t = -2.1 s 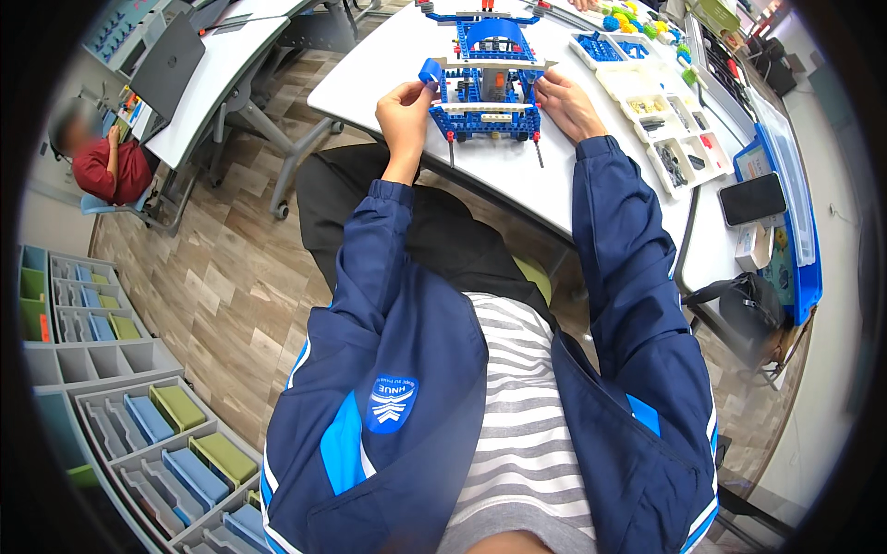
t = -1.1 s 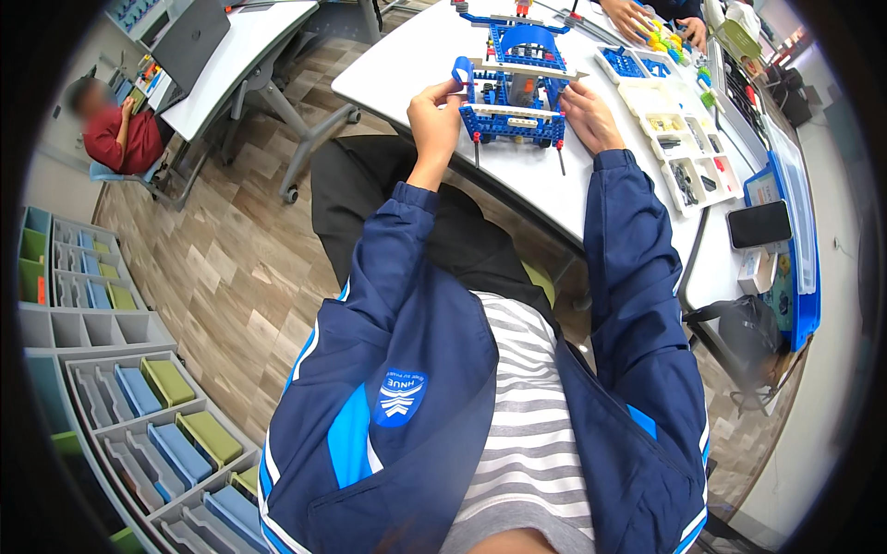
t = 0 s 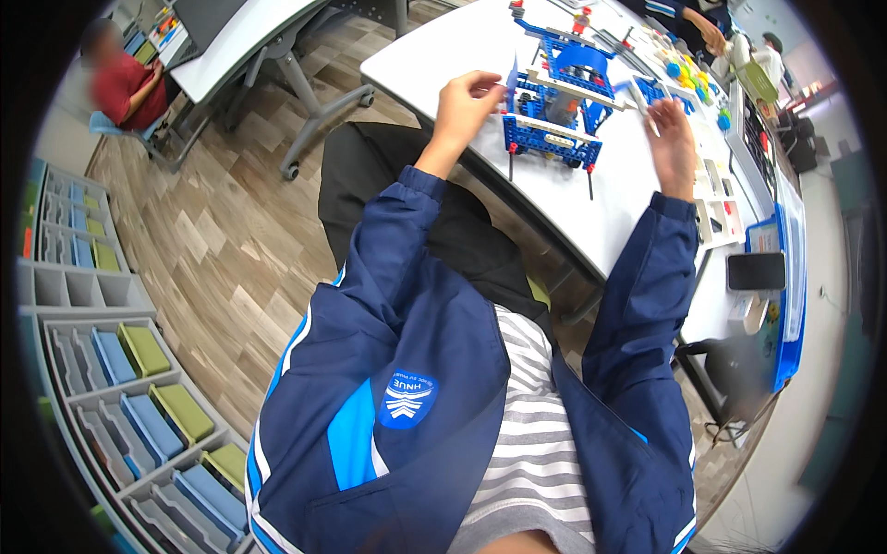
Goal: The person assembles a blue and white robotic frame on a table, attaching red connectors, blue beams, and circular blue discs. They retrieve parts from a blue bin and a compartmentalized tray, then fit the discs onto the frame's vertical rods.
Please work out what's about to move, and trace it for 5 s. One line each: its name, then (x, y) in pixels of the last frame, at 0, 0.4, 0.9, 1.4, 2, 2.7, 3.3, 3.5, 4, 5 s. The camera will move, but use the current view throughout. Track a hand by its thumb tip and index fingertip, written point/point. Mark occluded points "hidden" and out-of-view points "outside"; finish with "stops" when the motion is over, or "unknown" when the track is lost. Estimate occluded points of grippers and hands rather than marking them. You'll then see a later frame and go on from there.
blue and white robot frame: (561, 97) (570, 116) (595, 128) (616, 137) (616, 137) (629, 138) stops
blue flexible triangular panel: (511, 86) (516, 93) (564, 142) (602, 177) (602, 177) (609, 180) (608, 181) (610, 179) (610, 173) (594, 199)
small red connector pin: hidden hidden (555, 170) (585, 193) (585, 193) hidden hidden hidden (581, 209) (583, 214)
left hand: (502, 86)/(501, 78) (511, 109)/(511, 105) (550, 168)/(549, 165) (563, 198)/(560, 192) (567, 189)/(559, 161) (580, 191)/(580, 180) stops
right hand: (677, 104)/(662, 100) (629, 128)/(640, 101) (643, 118)/(640, 84) (694, 158)/(700, 126) (616, 206)/(617, 196) (586, 197)/(578, 197) (587, 198)/(573, 200) (589, 195)/(573, 205) (583, 213)/(563, 218) (589, 221)/(586, 211)

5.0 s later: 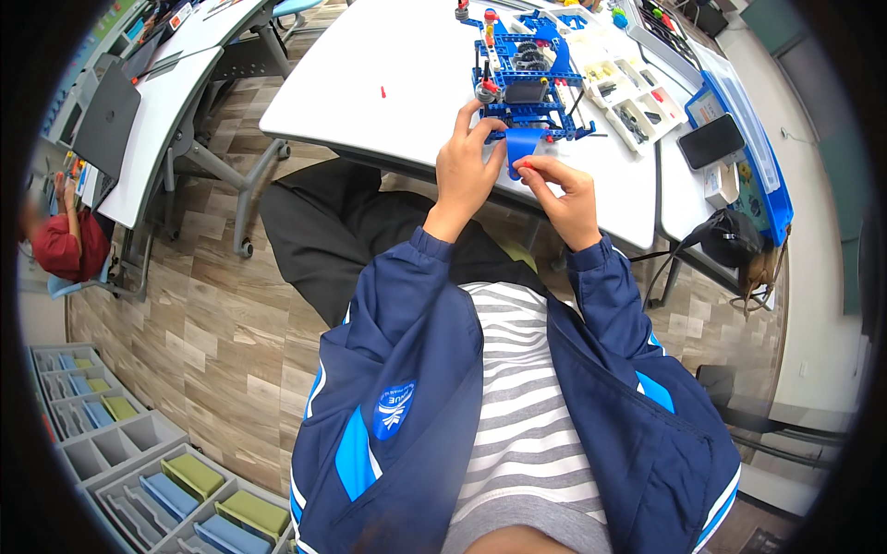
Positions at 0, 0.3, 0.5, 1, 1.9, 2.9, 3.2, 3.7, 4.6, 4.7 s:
blue flexible triangular panel: (523, 147) (523, 128) (523, 121) (533, 128) (527, 128) (528, 125) (528, 126) (529, 126) (524, 142) (523, 141)
small red connector pin: (520, 165) (521, 150) (523, 144) (524, 154) (516, 153) (520, 148) (519, 146) (521, 143) (519, 153) (518, 153)
left hand: (505, 145)/(500, 130) (505, 142)/(502, 129) (507, 142)/(502, 131) (519, 133)/(508, 125) (515, 130)/(502, 127) (513, 131)/(501, 128) (511, 131)/(501, 127) (513, 132)/(501, 127) (495, 142)/(509, 128) (494, 145)/(507, 128)
right hand: (528, 169)/(521, 161) (527, 148)/(518, 138) (530, 143)/(520, 132) (528, 154)/(521, 143) (517, 155)/(508, 172) (519, 153)/(512, 167) (521, 150)/(512, 164) (521, 148)/(520, 158) (515, 161)/(520, 159) (515, 162)/(520, 159)

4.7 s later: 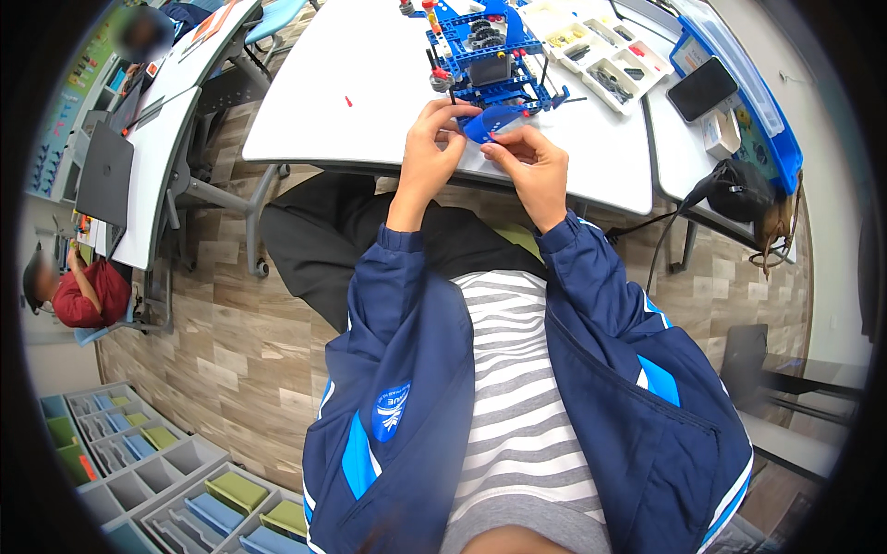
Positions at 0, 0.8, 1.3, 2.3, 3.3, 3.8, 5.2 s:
blue and white robot frame: (486, 53) (478, 60) (471, 61) (467, 61) (470, 62) (474, 62) (489, 58)
blue flexible triangular panel: (489, 123) (482, 117) (472, 117) (464, 113) (470, 114) (478, 115) (501, 108)
left hand: (466, 132)/(476, 113) (459, 122)/(462, 113) (450, 122)/(452, 113) (447, 125)/(450, 113) (455, 126)/(456, 116) (461, 127)/(461, 112) (494, 135)/(478, 111)
right hand: (490, 145)/(495, 141) (478, 135)/(481, 134) (472, 136)/(477, 136) (469, 131)/(468, 137) (477, 131)/(474, 129) (480, 131)/(480, 129) (505, 127)/(506, 125)

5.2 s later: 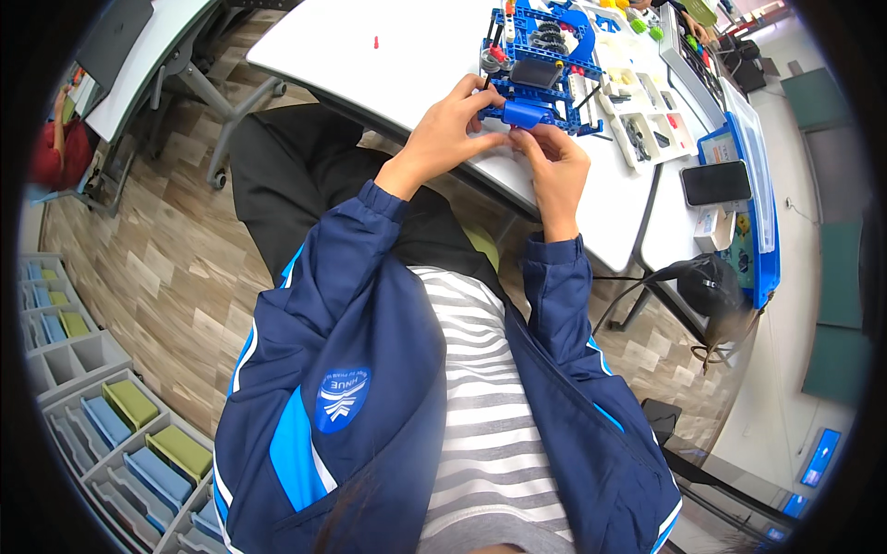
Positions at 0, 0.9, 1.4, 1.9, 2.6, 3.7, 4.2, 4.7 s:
blue and white robot frame: (538, 62) (496, 43) (479, 49) (472, 48) (461, 26) (459, 37) (498, 64) (547, 95)
blue flexible triangular panel: (525, 114) (474, 91) (420, 63) (414, 45) (409, 10) (404, 23) (453, 92) (511, 130)
left hand: (507, 136)/(501, 106) (457, 109)/(457, 85) (406, 81)/(405, 48) (407, 62)/(411, 54) (398, 33)/(412, 37) (394, 65)/(407, 53) (478, 160)/(475, 111) (441, 152)/(446, 125)
right hand: (520, 132)/(522, 131) (557, 134)/(567, 125) (481, 141)/(482, 128) (454, 157)/(459, 132) (503, 96)/(510, 75) (510, 94)/(510, 87) (572, 83)/(567, 78) (566, 159)/(587, 142)

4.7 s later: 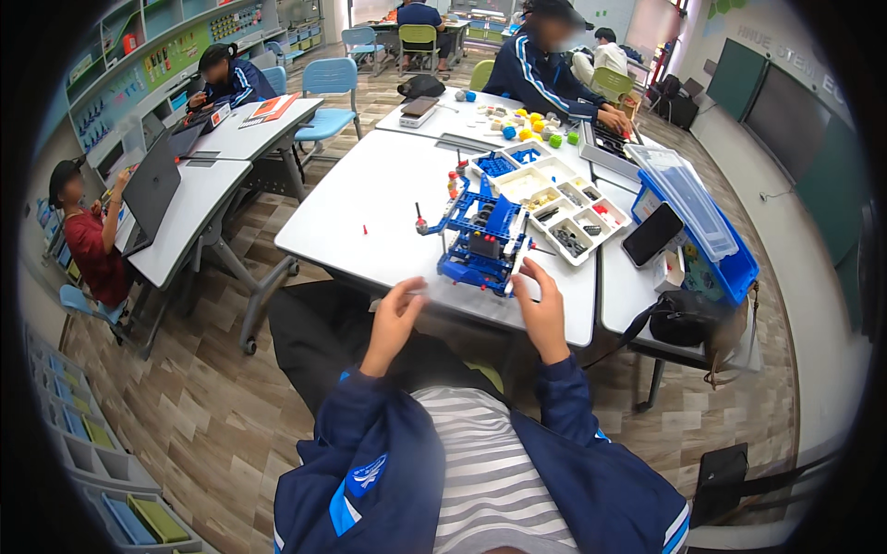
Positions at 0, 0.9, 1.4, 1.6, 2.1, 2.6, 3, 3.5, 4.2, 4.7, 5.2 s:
blue and white robot frame: (482, 238) (445, 236) (456, 218) stops
blue flexible triangular panel: (460, 271) (487, 262) (493, 236) stops
left hand: (424, 301)/(424, 281) (460, 324)/(461, 292) (430, 300)/(437, 281) (338, 201)/(360, 185) (469, 118)/(452, 131) (505, 183)/(485, 187) (429, 378)/(416, 385) (448, 343)/(451, 354) (449, 341)/(454, 347) (448, 340)/(455, 343) (398, 258)/(406, 261)
right hand: (509, 279)/(524, 260) (477, 223)/(476, 213) (528, 179)/(515, 177) (535, 191)/(516, 192) (527, 207)/(509, 207) (545, 210)/(531, 207) (433, 330)/(439, 310) (371, 361)/(392, 370) (376, 360)/(393, 372) (378, 361)/(390, 368) (541, 246)/(532, 250)

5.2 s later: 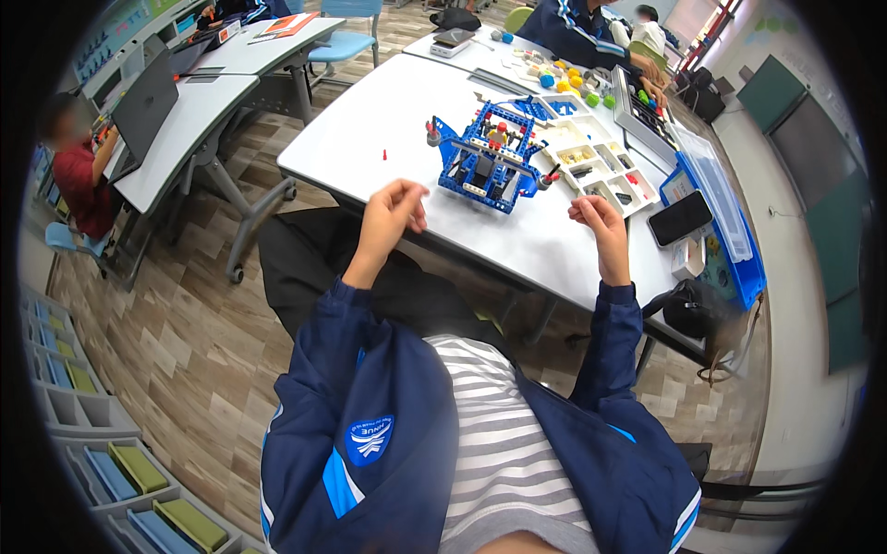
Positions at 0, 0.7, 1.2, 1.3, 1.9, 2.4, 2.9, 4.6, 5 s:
blue and white robot frame: (491, 158) (485, 160) (468, 182) (478, 181) (488, 177) (488, 172) (488, 172) (507, 162) (507, 162)
blue flexible triangular panel: (531, 183) (525, 198) (507, 219) (503, 221) (503, 223) (509, 229) (525, 223) (518, 212) (513, 208)
small red connector pin: hidden hidden hidden hidden hidden (517, 251) (544, 240) (527, 238) (499, 233)
left hand: (421, 191)/(427, 196) (420, 131)/(432, 147) (467, 233)/(436, 202) (477, 234)/(448, 194) (487, 231)/(473, 221) (483, 227)/(473, 214) (487, 229)/(469, 204) (497, 217)/(494, 209) (499, 217)/(494, 209)
right hand: (578, 205)/(566, 206) (520, 203)/(523, 199) (499, 231)/(501, 232) (498, 232)/(499, 233) (496, 235)/(492, 239) (523, 251)/(509, 267) (547, 240)/(549, 245) (535, 232)/(528, 234) (504, 233)/(498, 230)

